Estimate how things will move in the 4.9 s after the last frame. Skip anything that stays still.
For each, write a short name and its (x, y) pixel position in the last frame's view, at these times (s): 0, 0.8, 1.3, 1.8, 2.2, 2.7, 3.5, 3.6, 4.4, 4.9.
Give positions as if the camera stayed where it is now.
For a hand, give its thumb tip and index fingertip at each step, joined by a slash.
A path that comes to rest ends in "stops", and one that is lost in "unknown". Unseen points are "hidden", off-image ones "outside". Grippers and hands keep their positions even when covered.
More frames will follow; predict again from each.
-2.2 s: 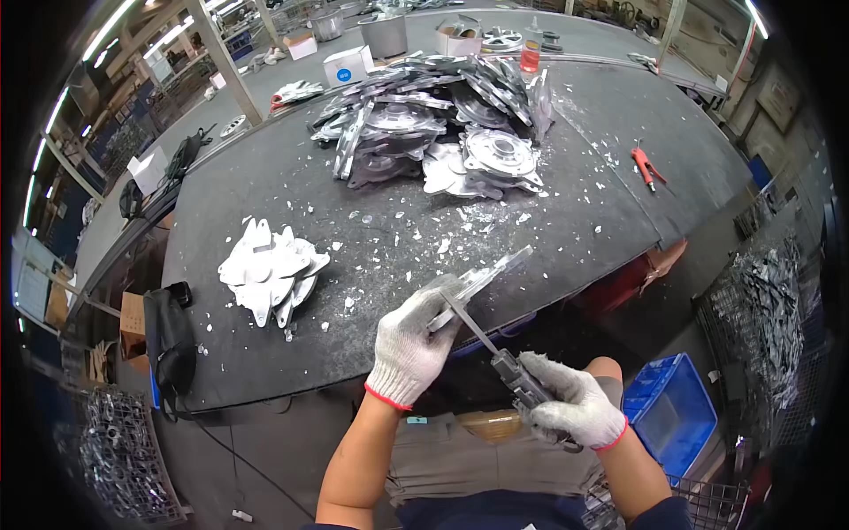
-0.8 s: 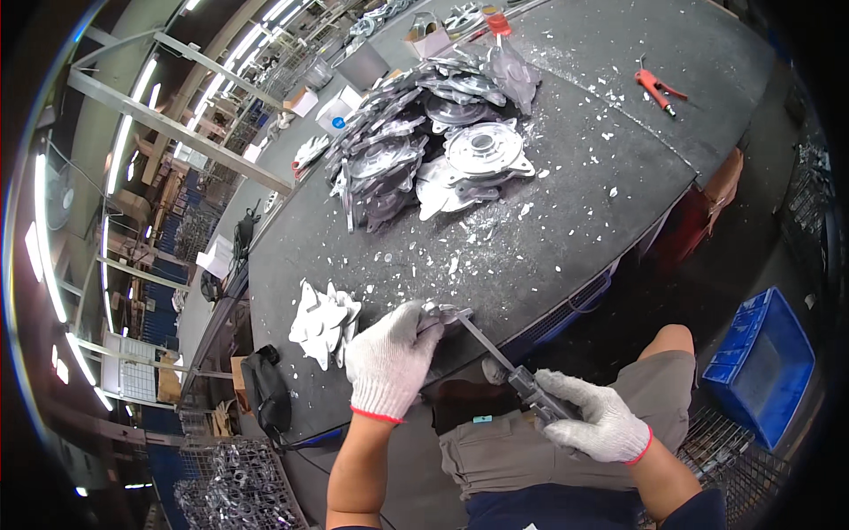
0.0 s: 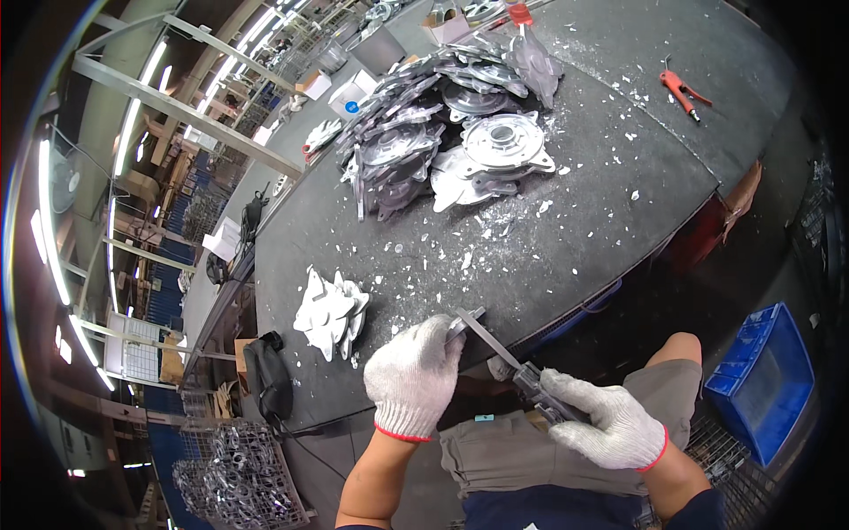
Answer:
handheld pneumatic file tool: (533, 384) (530, 390) (530, 388) (533, 387) (525, 384) (561, 375) (548, 371) (550, 371) (533, 364) (517, 388)
left hand: (455, 337)/(445, 327) (445, 359)/(430, 336) (442, 356)/(435, 336) (448, 357)/(438, 337) (452, 355)/(441, 337) (453, 344)/(442, 335) (454, 340)/(441, 332) (454, 338)/(441, 331) (452, 343)/(438, 335) (438, 349)/(429, 338)
right hand: (556, 435)/(547, 378) (550, 426)/(531, 367) (550, 428)/(530, 371) (551, 428)/(539, 371) (544, 439)/(526, 390) (570, 421)/(568, 357) (558, 416)/(553, 368) (559, 419)/(552, 372) (553, 410)/(524, 377) (527, 436)/(530, 371)

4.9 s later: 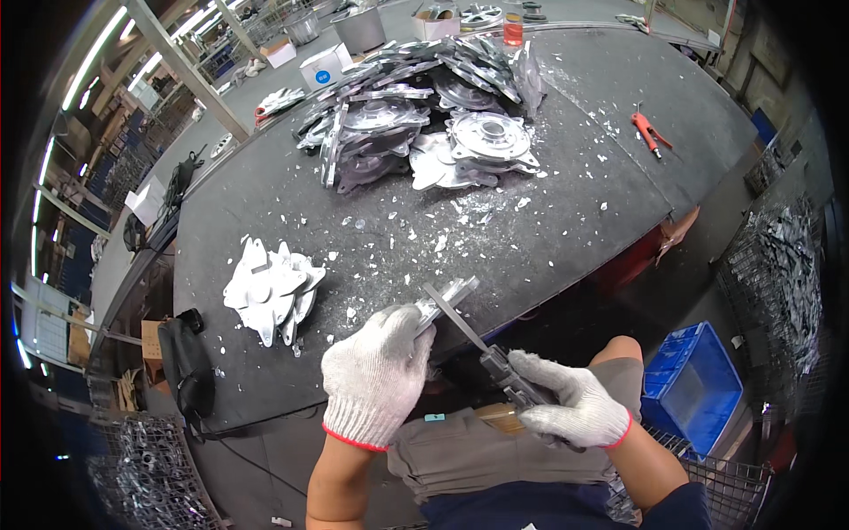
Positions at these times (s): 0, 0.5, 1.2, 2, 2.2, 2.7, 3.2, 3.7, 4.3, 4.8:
handheld pneumatic file tool: (505, 372) (510, 363) (492, 386) (522, 373) (507, 374) (503, 372) (507, 371) (510, 370) (543, 353) (543, 344)
silver cast metal cover plate: (444, 302) (426, 306) (451, 301) (432, 304) (433, 311) (433, 314) (435, 314) (437, 314) (447, 295) (452, 305)
left hand: (427, 330)/(417, 317) (416, 334)/(401, 304) (431, 333)/(422, 303) (420, 318)/(404, 302) (421, 327)/(409, 315) (423, 332)/(412, 322) (418, 336)/(410, 328) (422, 336)/(410, 331) (431, 308)/(413, 287) (427, 348)/(420, 326)
right hand: (524, 419)/(515, 356) (508, 430)/(516, 344) (516, 430)/(494, 386) (561, 410)/(516, 347) (541, 405)/(494, 354) (532, 413)/(500, 354) (539, 413)/(503, 359) (535, 420)/(519, 356) (541, 415)/(547, 344) (560, 397)/(545, 352)

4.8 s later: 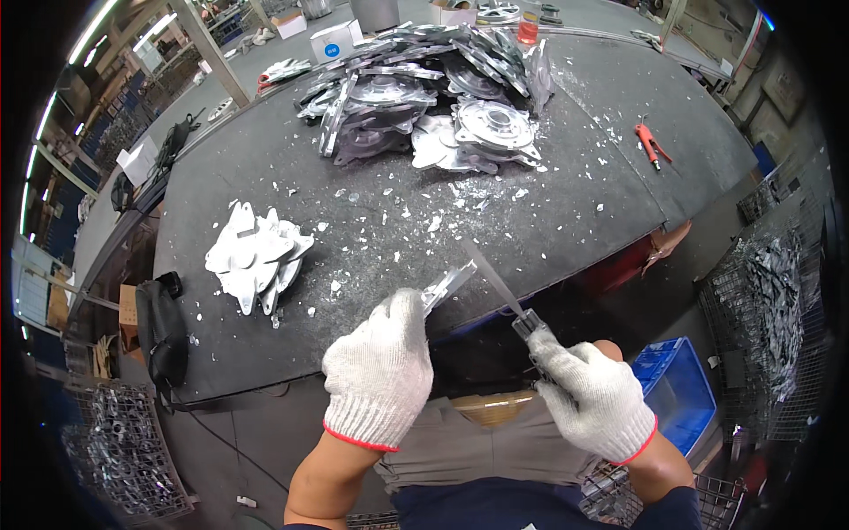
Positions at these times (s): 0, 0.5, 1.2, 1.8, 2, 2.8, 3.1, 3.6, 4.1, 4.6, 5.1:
handheld pneumatic file tool: (535, 335) (528, 347) (511, 364) (496, 371) (496, 372) (515, 361) (506, 348) (494, 387) (494, 366) (510, 371) (512, 352)
silver cast metal cover plate: (444, 286) (446, 291) (449, 291) (437, 294) (440, 292) (445, 289) (451, 279) (448, 285) (466, 279) stops
left hand: (414, 328)/(409, 305) (416, 331)/(415, 305) (416, 332)/(414, 306) (410, 328)/(407, 304) (412, 330)/(408, 302) (434, 307)/(425, 280) (434, 296)/(426, 273) (423, 312)/(417, 282) (434, 311)/(433, 281) (444, 309)/(446, 272) (444, 302)/(444, 269)
right hand: (547, 391)/(536, 343) (546, 402)/(529, 355) (528, 413)/(518, 356) (510, 426)/(502, 354) (509, 416)/(498, 362) (509, 421)/(523, 343) (510, 411)/(507, 349) (504, 450)/(498, 378) (501, 418)/(500, 361) (525, 413)/(520, 356) (538, 393)/(509, 368)

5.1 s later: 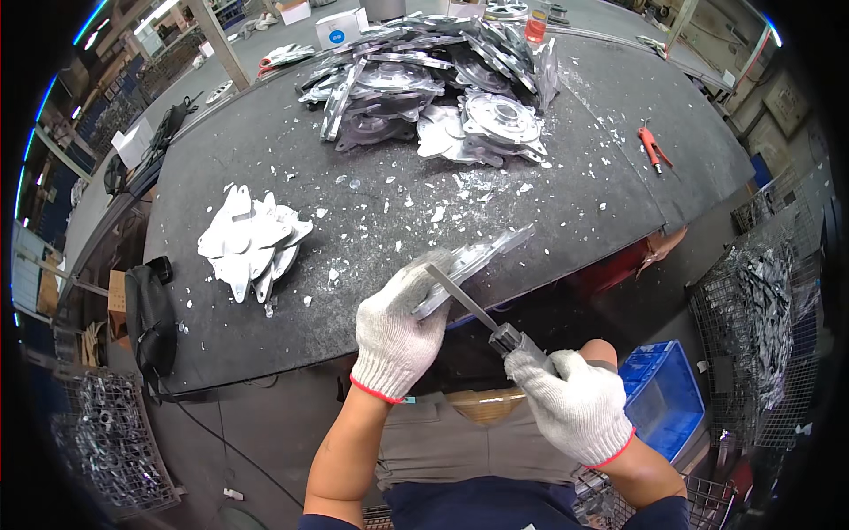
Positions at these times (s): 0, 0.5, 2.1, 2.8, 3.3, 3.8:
handheld pneumatic file tool: (512, 347) (501, 372) (513, 353) (515, 351) (518, 353) (525, 346)
silver cast metal cover plate: (471, 268) (471, 270) (439, 278) (445, 279) (445, 277) (438, 265)
left hand: (444, 294)/(446, 260) (448, 295)/(443, 260) (424, 295)/(418, 276) (431, 296)/(424, 280) (429, 299)/(422, 278) (421, 287)/(412, 271)
right hand: (537, 389)/(510, 363) (515, 413)/(506, 362) (535, 392)/(506, 333) (522, 405)/(521, 344) (534, 400)/(521, 338) (539, 395)/(526, 323)

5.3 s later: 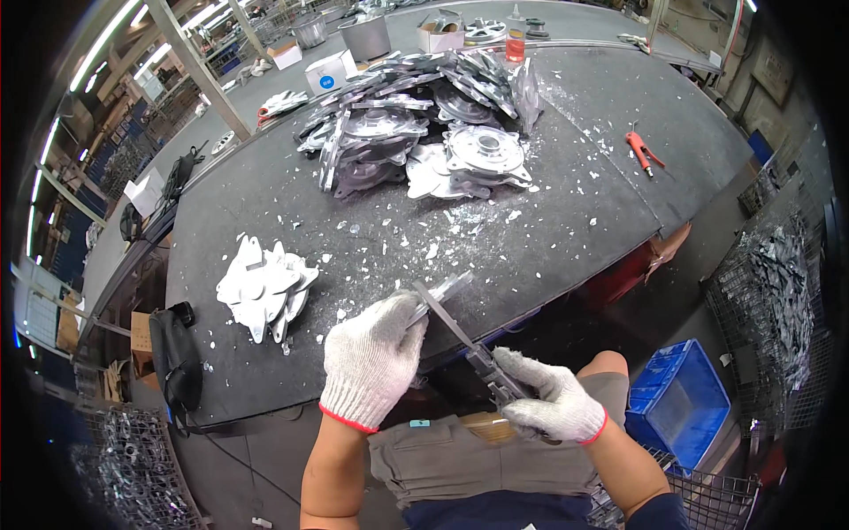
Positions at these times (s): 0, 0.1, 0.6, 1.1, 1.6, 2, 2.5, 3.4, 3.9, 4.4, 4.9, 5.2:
handheld pneumatic file tool: (494, 375) (495, 370) (491, 356) (521, 225) (519, 230) (518, 234) (519, 238) (522, 283) (522, 336) (501, 360) (494, 365) (478, 386)
silver cast metal cover plate: (435, 298) (433, 300) (408, 303) (250, 273) (243, 269) stops
silver cast metal cover plate: (434, 172) (434, 172) (434, 172) (434, 172) (430, 173) (446, 182) (385, 223) (412, 284) (424, 274) (436, 290) (448, 293) (447, 293)
left hand: (421, 320)/(415, 303) (420, 323)/(413, 302) (401, 331)/(382, 305) (225, 288)/(224, 285) (424, 191)/(414, 205) (425, 197)/(426, 199) (361, 252)/(323, 224) (391, 291)/(383, 278) (408, 302)/(397, 279) (431, 315)/(423, 287) (441, 318)/(433, 286) (440, 320)/(431, 288)
right hand: (504, 406)/(498, 349) (499, 412)/(498, 359) (489, 414)/(493, 339) (508, 261)/(523, 212) (501, 266)/(527, 216) (500, 265)/(525, 216) (500, 265)/(525, 214) (508, 324)/(531, 260) (511, 389)/(525, 316) (502, 414)/(502, 345) (508, 411)/(493, 382) (494, 430)/(480, 372)

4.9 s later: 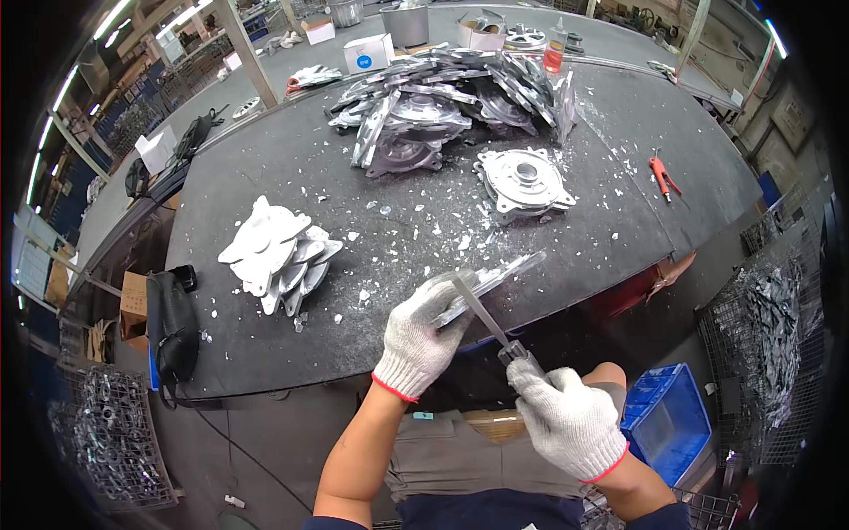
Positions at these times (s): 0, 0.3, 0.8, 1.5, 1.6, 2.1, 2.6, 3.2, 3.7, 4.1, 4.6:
handheld pneumatic file tool: (520, 362) (509, 380) (477, 401) (493, 400) (534, 398) (527, 377) (534, 373) (538, 382) (536, 374) (514, 380) (517, 379)
silver cast metal cover plate: (488, 285) (486, 285) (484, 286) (479, 286) (484, 281) (502, 286) stops
left hand: (473, 310)/(469, 277) (471, 311)/(468, 278) (470, 309)/(465, 279) (468, 307)/(458, 280) (456, 305)/(456, 278) (460, 300)/(455, 284) (457, 306)/(457, 288) stops
right hand: (528, 408)/(519, 378) (518, 425)/(512, 367) (499, 448)/(482, 386) (509, 454)/(501, 394) (526, 470)/(536, 381) (549, 417)/(516, 354) (540, 419)/(544, 357) (542, 427)/(545, 368) (544, 421)/(539, 363) (529, 419)/(512, 362) (542, 410)/(507, 361)

